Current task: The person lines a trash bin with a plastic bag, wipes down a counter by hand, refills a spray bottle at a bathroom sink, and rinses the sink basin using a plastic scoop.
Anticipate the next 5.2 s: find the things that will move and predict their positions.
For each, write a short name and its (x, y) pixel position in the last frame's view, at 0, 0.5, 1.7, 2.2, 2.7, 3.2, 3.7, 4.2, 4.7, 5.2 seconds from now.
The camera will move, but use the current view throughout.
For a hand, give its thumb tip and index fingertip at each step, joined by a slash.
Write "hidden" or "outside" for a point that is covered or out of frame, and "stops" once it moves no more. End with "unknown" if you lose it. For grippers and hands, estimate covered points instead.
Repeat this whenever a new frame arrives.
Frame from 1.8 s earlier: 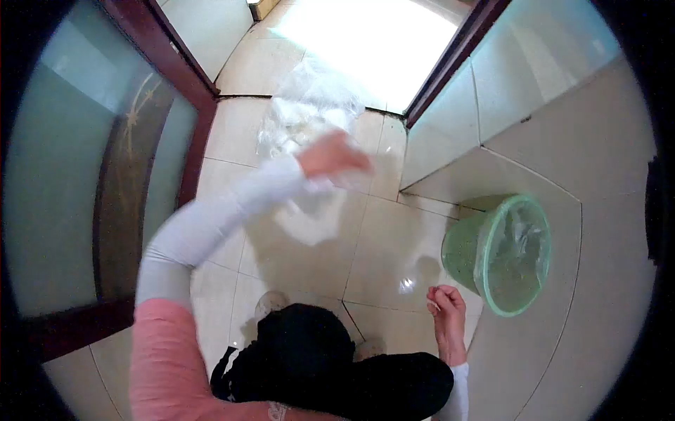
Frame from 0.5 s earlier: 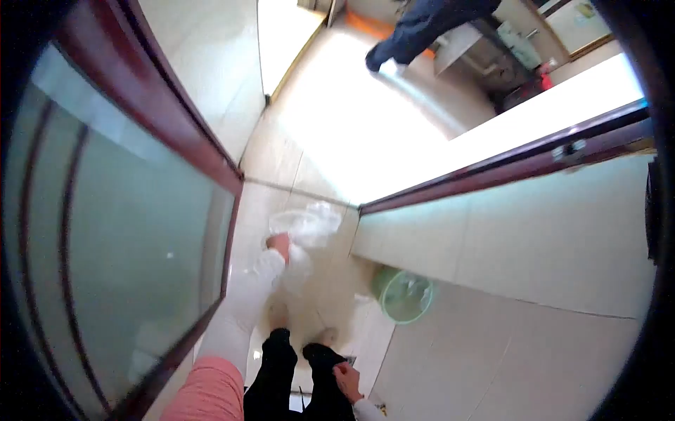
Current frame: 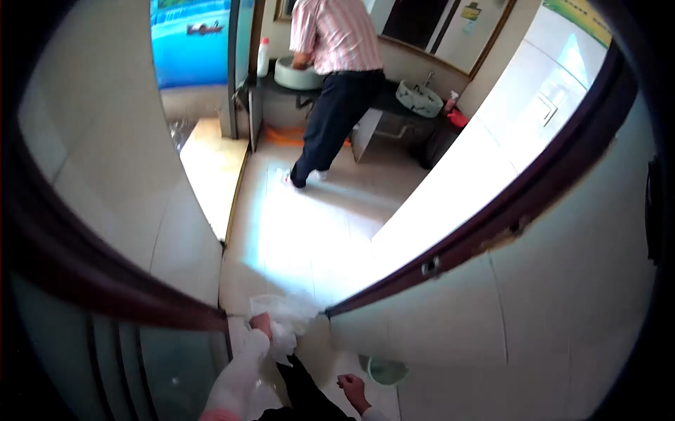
translucent trash bag with white paper waste: (289, 312) (305, 245) (234, 194) (154, 205) (152, 215) stops
bunch of spare plastic bags: (282, 343) (283, 267) (241, 189) (155, 178) (192, 171) (346, 108) (403, 109) (444, 122) (459, 130) (484, 142)
single clear plastic bag: hidden hidden hidden hidden hidden hidden hidden hidden (466, 141) (487, 148)
left hand: (270, 327)/(267, 323) (277, 250)/(279, 248) (228, 175)/(228, 178) (150, 164)/(146, 172) (196, 158)/(198, 164) (353, 100)/(356, 108) (407, 99)/(413, 110) (449, 116)/(450, 123) (460, 132)/(460, 137) (487, 145)/(487, 151)
right hand: (339, 377)/(339, 379) (312, 244)/(312, 243) (292, 149)/(288, 147) (326, 156)/(329, 161) (284, 138)/(286, 142) (361, 106)/(362, 108) (418, 111)/(419, 110) (453, 126)/(455, 128) (476, 146)/(473, 146) (494, 149)/(492, 151)

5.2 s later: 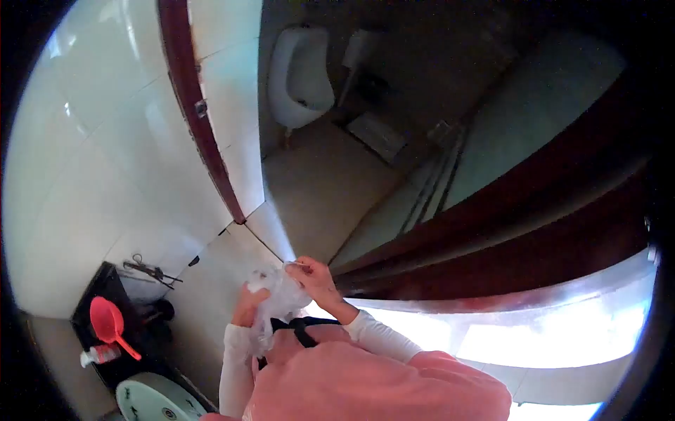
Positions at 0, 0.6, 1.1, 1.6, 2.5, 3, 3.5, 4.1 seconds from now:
bunch of spare plastic bags: (266, 298) (250, 236) (313, 261) (372, 364) (201, 296) (184, 262) (245, 277) (237, 353)
single clear plastic bag: (290, 288) (293, 249) (386, 355) outside outside (289, 374) (257, 318) (253, 340)
left hand: (263, 287)/(265, 275) (261, 256)/(261, 244) (330, 297)/(333, 292) (371, 377)/(371, 377) (210, 287)/(218, 287) (171, 237)/(185, 236) (244, 280)/(242, 259) (231, 346)/(221, 330)
right hand: (289, 269)/(292, 272) (331, 248)/(330, 253) (474, 419)/(466, 412) outside outside (326, 323)/(331, 318) (255, 282)/(250, 265) (237, 319)/(230, 309)

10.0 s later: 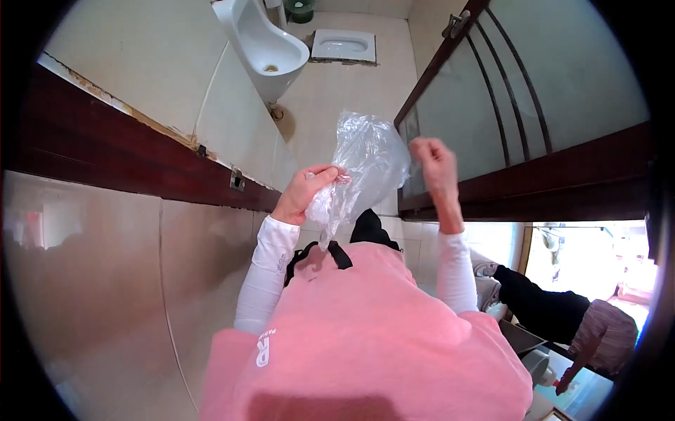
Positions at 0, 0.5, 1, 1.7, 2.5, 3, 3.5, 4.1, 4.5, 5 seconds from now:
bunch of spare plastic bags: (320, 202) (320, 210) (328, 217) hidden hidden hidden hidden hidden (384, 243) (400, 266)
single clear plastic bag: (366, 166) (336, 177) (328, 172) (359, 200) (452, 254) (490, 278) (511, 284) (499, 271) (457, 238) (442, 229)
left hand: (336, 172)/(345, 173) (336, 187)/(333, 187) (340, 185)/(343, 185) (338, 184)/(349, 170) unknown
right hand: (412, 145)/(411, 146) (354, 178)/(353, 181) (348, 181)/(346, 184) (412, 190)/(424, 184) unknown

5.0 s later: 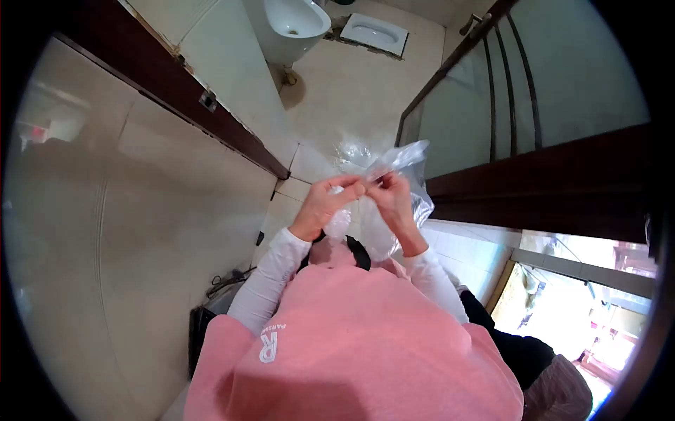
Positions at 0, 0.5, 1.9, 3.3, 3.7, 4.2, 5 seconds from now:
bunch of spare plastic bags: (337, 220) (337, 199) hidden hidden hidden hidden outside
single clear plastic bag: (397, 195) (387, 168) (372, 20) outside outside outside outside
left hand: (359, 192)/(361, 185) (350, 173)/(351, 178) (341, 10)/outside outside outside outside outside
right hand: (365, 185)/(370, 185) (370, 177)/(371, 178) (408, 33)/(408, 36) outside outside outside outside/(359, 0)

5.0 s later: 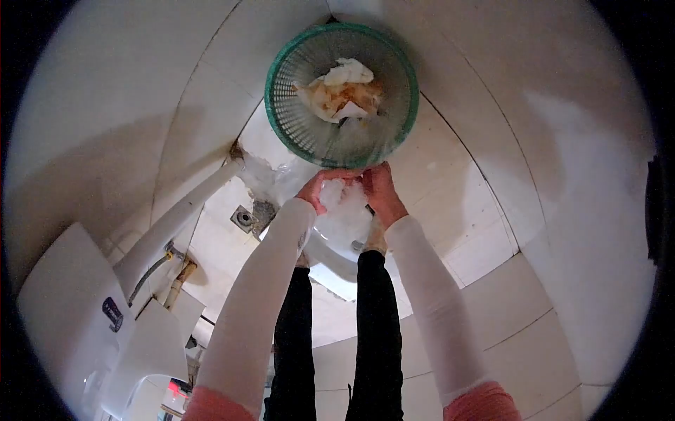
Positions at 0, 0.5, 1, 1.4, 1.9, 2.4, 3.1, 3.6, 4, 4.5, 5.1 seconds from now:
bunch of spare plastic bags: (333, 196) (328, 206) (323, 226) hidden hidden hidden hidden hidden hidden hidden hidden
single clear plastic bag: (344, 223) (341, 227) (339, 249) (344, 265) (321, 282) (313, 279) (318, 270) (283, 266) (270, 267) (215, 297) (185, 386)
dark green mesh wastebasket: (342, 97) (369, 111) (368, 142) (363, 173) (365, 197) (362, 198) (367, 197) (346, 216) (346, 216) (346, 216) hidden
thin bin liner with stained tissues: (342, 99) (364, 119) (363, 152) (355, 179) (357, 197) (354, 201) (358, 204) (349, 217) (341, 211) (303, 219) (175, 348)
left hand: (344, 191)/(352, 178) (338, 176)/(338, 180) (335, 202)/(340, 198) (351, 232)/(352, 226) (326, 259)/(329, 249) (307, 271)/(309, 264) (306, 246)/(310, 246) (269, 224)/(276, 231) (260, 222)/(269, 214) (191, 270)/(197, 255) (150, 358)/(153, 346)
right hand: (364, 159)/(364, 148) (379, 181)/(366, 168) (395, 206)/(389, 189) (372, 231)/(375, 217) (347, 244)/(344, 244) (349, 244)/(346, 241) (370, 259)/(365, 254) (417, 256)/(417, 248) (427, 226)/(421, 212) (476, 236)/(479, 208) outside

